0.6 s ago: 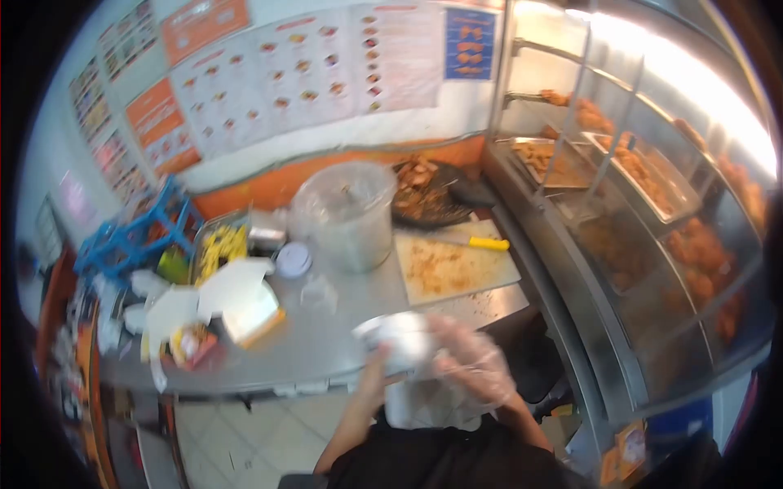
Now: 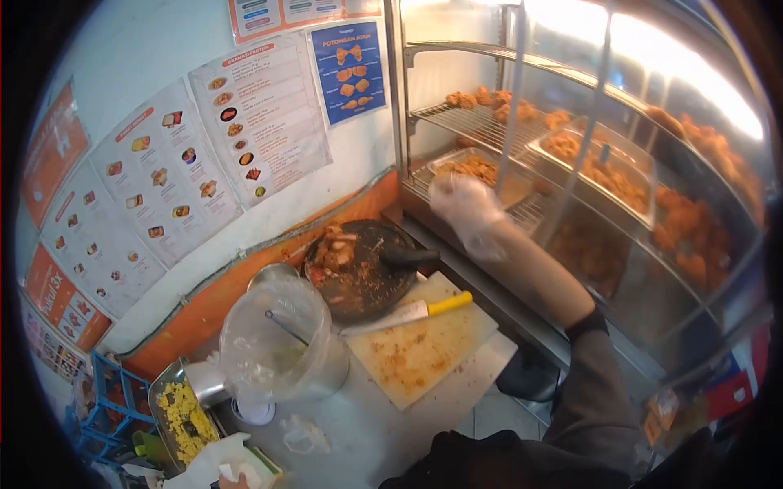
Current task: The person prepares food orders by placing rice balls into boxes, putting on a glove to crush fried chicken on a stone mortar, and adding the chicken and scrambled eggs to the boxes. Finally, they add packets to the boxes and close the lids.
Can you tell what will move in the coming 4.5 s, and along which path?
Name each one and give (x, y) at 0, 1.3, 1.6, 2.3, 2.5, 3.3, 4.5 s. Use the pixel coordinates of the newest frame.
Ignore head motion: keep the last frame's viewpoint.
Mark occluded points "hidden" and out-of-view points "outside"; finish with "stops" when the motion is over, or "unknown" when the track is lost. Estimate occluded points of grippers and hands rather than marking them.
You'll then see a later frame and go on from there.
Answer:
fried chicken piece: hidden hidden (374, 160) (245, 478) (260, 470) stops

